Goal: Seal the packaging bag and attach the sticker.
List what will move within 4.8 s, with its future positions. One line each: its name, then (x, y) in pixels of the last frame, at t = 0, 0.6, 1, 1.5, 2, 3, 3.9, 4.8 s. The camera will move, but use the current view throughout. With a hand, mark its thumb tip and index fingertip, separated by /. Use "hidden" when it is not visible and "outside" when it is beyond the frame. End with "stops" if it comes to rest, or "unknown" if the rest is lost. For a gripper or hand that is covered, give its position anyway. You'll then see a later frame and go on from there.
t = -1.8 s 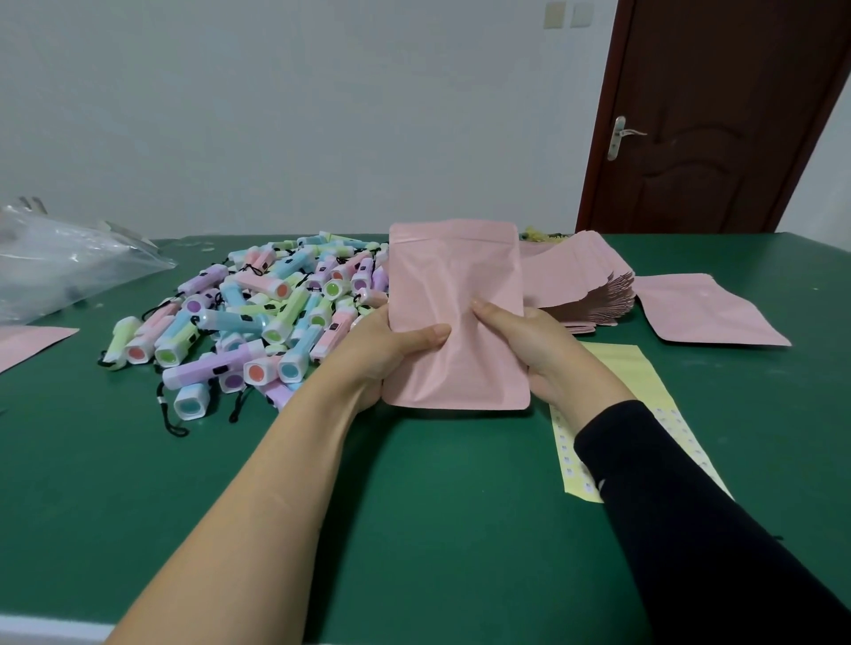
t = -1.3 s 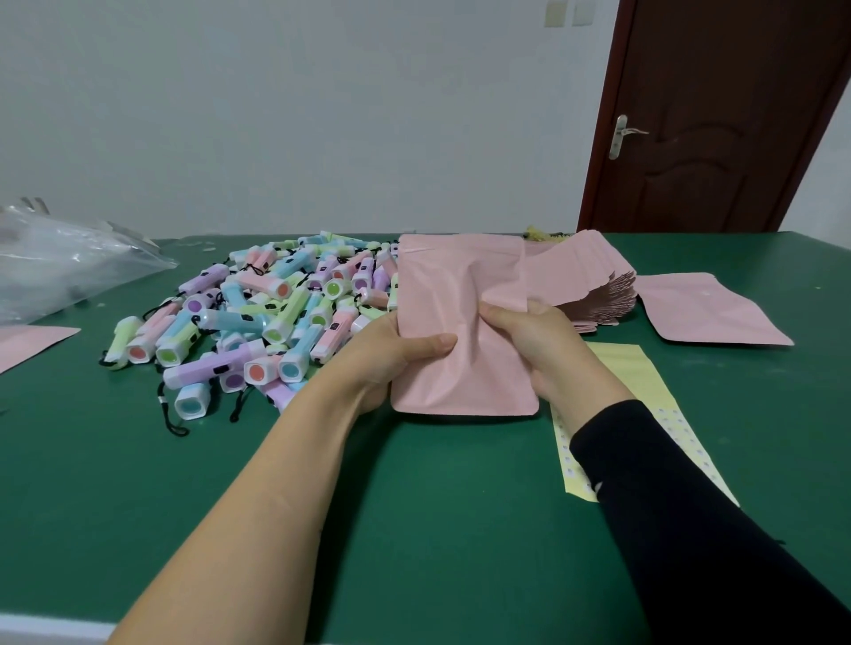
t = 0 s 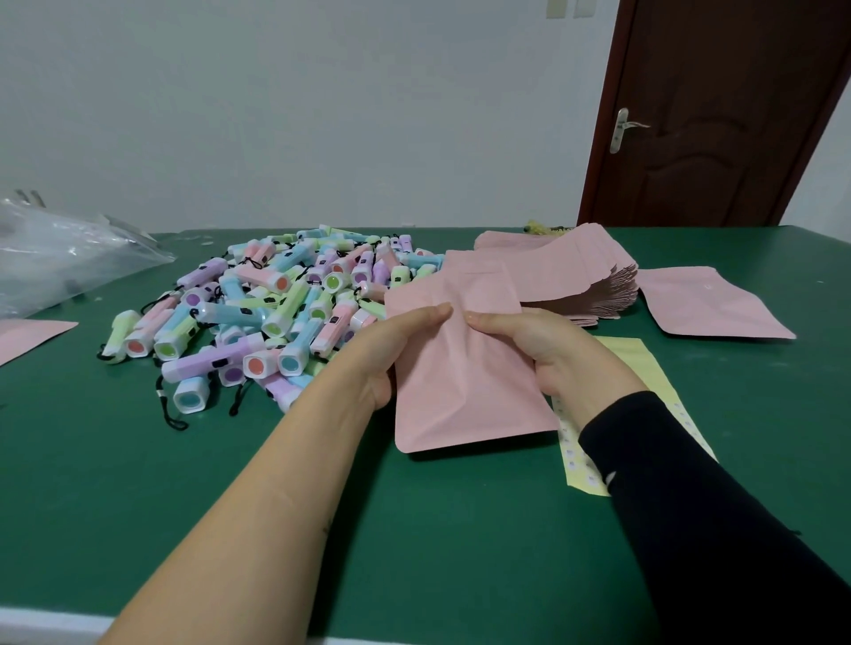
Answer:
filled pink packaging bag: (465, 355) (460, 359) (465, 360) (469, 350) (468, 361) (496, 371) (481, 385) (467, 397)
left hand: (456, 313)/(453, 319) (445, 319)/(444, 325) (449, 320)/(448, 319) (442, 324)/(445, 308) (424, 315)/(421, 300) (438, 315)/(424, 329) (436, 307)/(428, 324) (445, 301)/(442, 316)
right hand: (457, 322)/(458, 320) (454, 320)/(460, 322) (457, 315)/(467, 324) (462, 321)/(463, 322) (460, 326)/(472, 319) (472, 337)/(483, 333) (455, 348)/(460, 334) (449, 363)/(448, 354)

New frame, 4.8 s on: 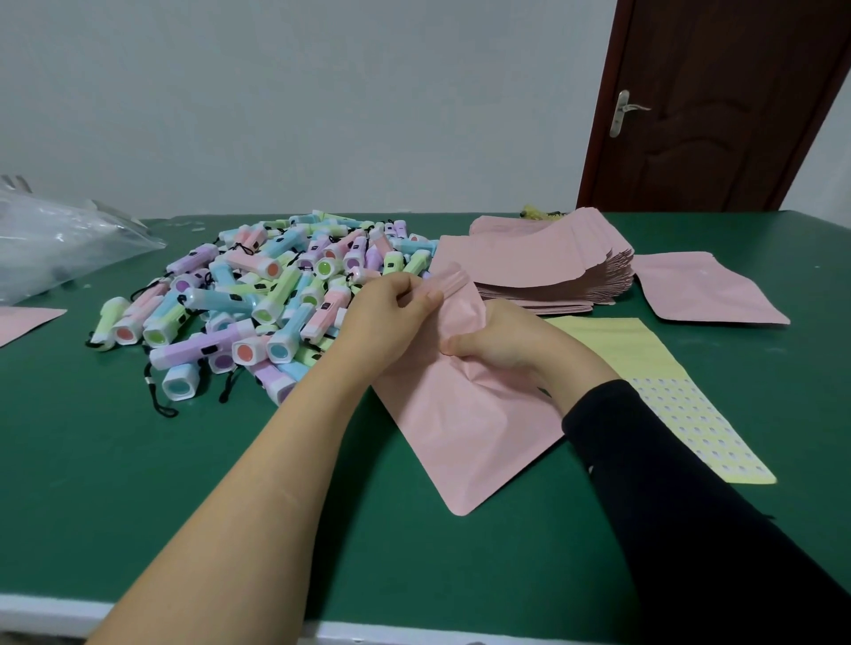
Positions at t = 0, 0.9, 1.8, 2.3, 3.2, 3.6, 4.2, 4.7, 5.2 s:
filled pink packaging bag: (459, 383) (455, 386) (459, 370) (479, 352) (475, 343) (481, 330) (459, 295) (472, 271) (465, 266)
left hand: (437, 286)/(434, 302) (445, 279)/(430, 304) (432, 283)/(419, 306) (425, 276)/(421, 290) (407, 280)/(402, 297) (409, 262)/(411, 290) (437, 285)/(439, 292) (450, 324)/(445, 315) (445, 273)/(416, 226)
right hand: (441, 349)/(441, 340) (441, 351)/(440, 347) (439, 327)/(443, 320) (455, 311)/(458, 301) (461, 301)/(469, 293) (470, 284)/(480, 278) (472, 280)/(475, 281) (474, 284)/(480, 276) (488, 264)/(470, 267)

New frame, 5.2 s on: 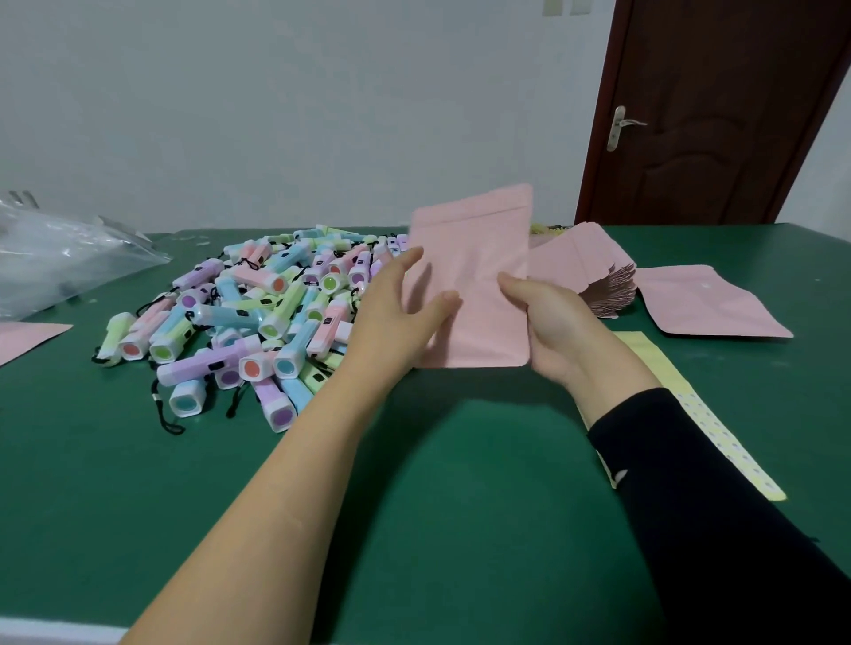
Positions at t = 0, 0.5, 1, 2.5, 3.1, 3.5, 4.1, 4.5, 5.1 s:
filled pink packaging bag: (469, 282) (462, 360) (441, 356) (441, 356) (441, 356) (441, 356) (441, 356) (434, 355) (495, 288)
small round white sticker: hidden hidden hidden hidden hidden hidden (580, 379) (560, 359) (530, 328)
left hand: (451, 289)/(421, 243) (460, 332)/(459, 313) (595, 406)/(570, 385) (569, 367)/(562, 370) (581, 385)/(566, 374) (599, 399)/(564, 369) (600, 398)/(563, 368) (510, 368)/(503, 312) (460, 238)/(464, 254)
right hand: (493, 280)/(475, 282) (523, 310)/(523, 299) (648, 332)/(635, 314) (574, 376)/(578, 381) (580, 391)/(576, 388) (585, 385)/(580, 382) (579, 374)/(582, 379) (598, 362)/(594, 373) (588, 293)/(573, 294)

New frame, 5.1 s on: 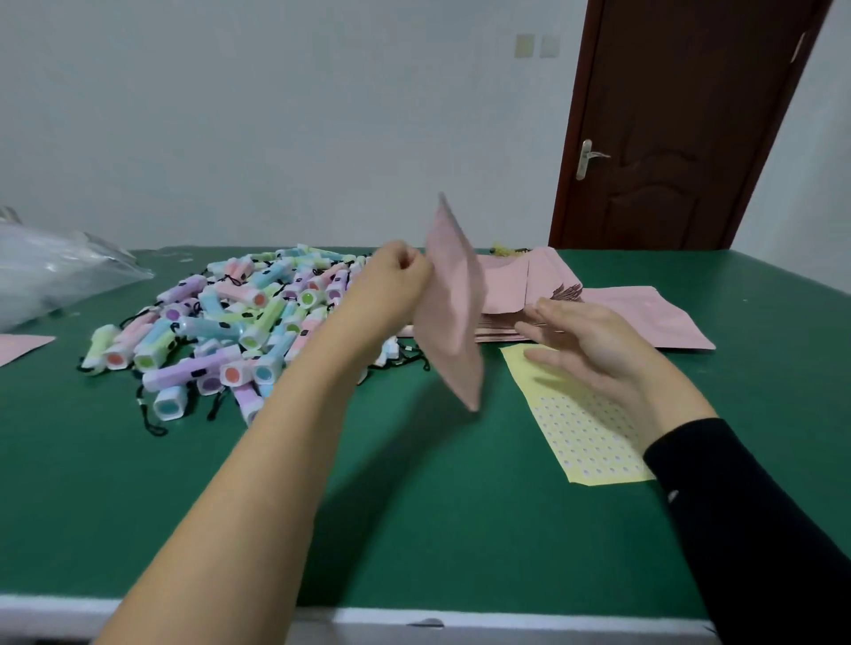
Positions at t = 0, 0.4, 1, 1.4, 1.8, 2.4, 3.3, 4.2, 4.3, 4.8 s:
filled pink packaging bag: (452, 303) (435, 339) (411, 367) (418, 374) (420, 378) (427, 377) (452, 342) (422, 318) (423, 320) (446, 341)
small round white sticker: (485, 339) (466, 320) (435, 352) (464, 324) (458, 334) hidden hidden (447, 274) (448, 276) (476, 298)
left hand: (420, 260)/(423, 274) (414, 317)/(426, 309) (399, 319)/(385, 308) (391, 338)/(402, 319) (395, 338)/(409, 328) (399, 336)/(418, 324) (439, 356)/(443, 335) (412, 336)/(415, 320) (412, 336)/(415, 319) (429, 353)/(437, 335)
right hand: (532, 308)/(520, 309) (463, 322)/(456, 324) (438, 348)/(438, 356) (470, 323)/(463, 329) (463, 329)/(459, 337) (462, 317)/(475, 292) (480, 303)/(481, 309) (430, 367)/(438, 358) (434, 367)/(440, 359) (459, 326)/(462, 335)

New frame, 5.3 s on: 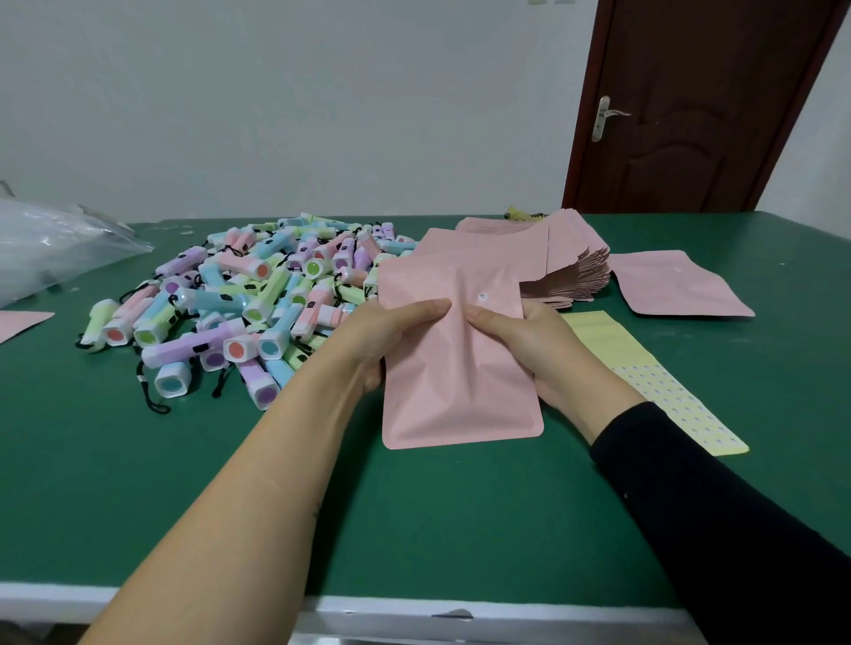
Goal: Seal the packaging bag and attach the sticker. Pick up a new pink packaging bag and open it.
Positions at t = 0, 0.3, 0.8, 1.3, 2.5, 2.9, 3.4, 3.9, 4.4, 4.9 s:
filled pink packaging bag: (456, 348) (460, 353) (474, 350) (443, 352) (686, 141) (684, 239) (666, 274) stops
small round white sticker: (483, 295) (484, 304) (475, 303) (465, 302) hidden hidden hidden hidden hidden hidden
left hand: (450, 307)/(445, 302) (442, 322)/(438, 305) (427, 309)/(433, 290) (398, 281)/(400, 277) (445, 282)/(452, 282) (474, 309)/(481, 309) (470, 321)/(483, 318) stops
right hand: (461, 309)/(463, 304) (461, 316)/(461, 310) (479, 320)/(470, 307) (456, 328)/(452, 326) (684, 211)/(676, 216) (717, 267)/(701, 269) (676, 302)/(716, 277) (637, 307)/(636, 288) (644, 310)/(633, 291) (623, 236)/(633, 220)

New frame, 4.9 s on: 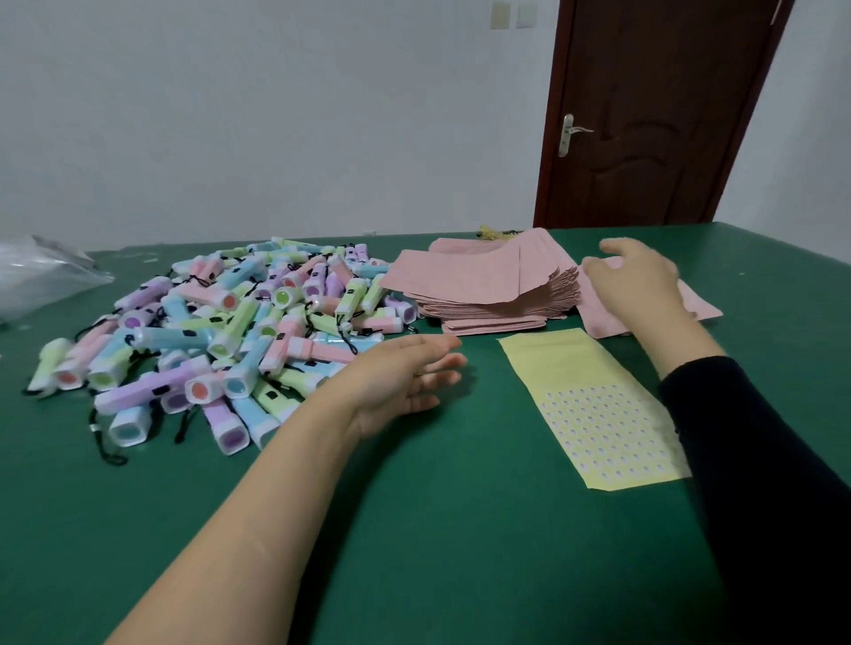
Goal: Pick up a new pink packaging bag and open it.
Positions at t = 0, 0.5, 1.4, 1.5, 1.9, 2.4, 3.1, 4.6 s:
empty pink packaging bag: (460, 274) (453, 274) (359, 225) (365, 263) (359, 292) (364, 292) (364, 296) (416, 288)
left hand: (445, 346)/(461, 342) (439, 338)/(447, 341) (433, 326)/(424, 304) (436, 339)/(430, 320) (420, 336)/(408, 315) (419, 331)/(411, 300) (410, 322)/(415, 304) (411, 320)/(417, 324)
right hand: (590, 256)/(599, 240) (512, 303)/(496, 284) (468, 256)/(458, 266) (455, 273)/(435, 286) (417, 328)/(403, 313) (429, 330)/(407, 304) (431, 326)/(410, 295) (434, 310)/(437, 329)

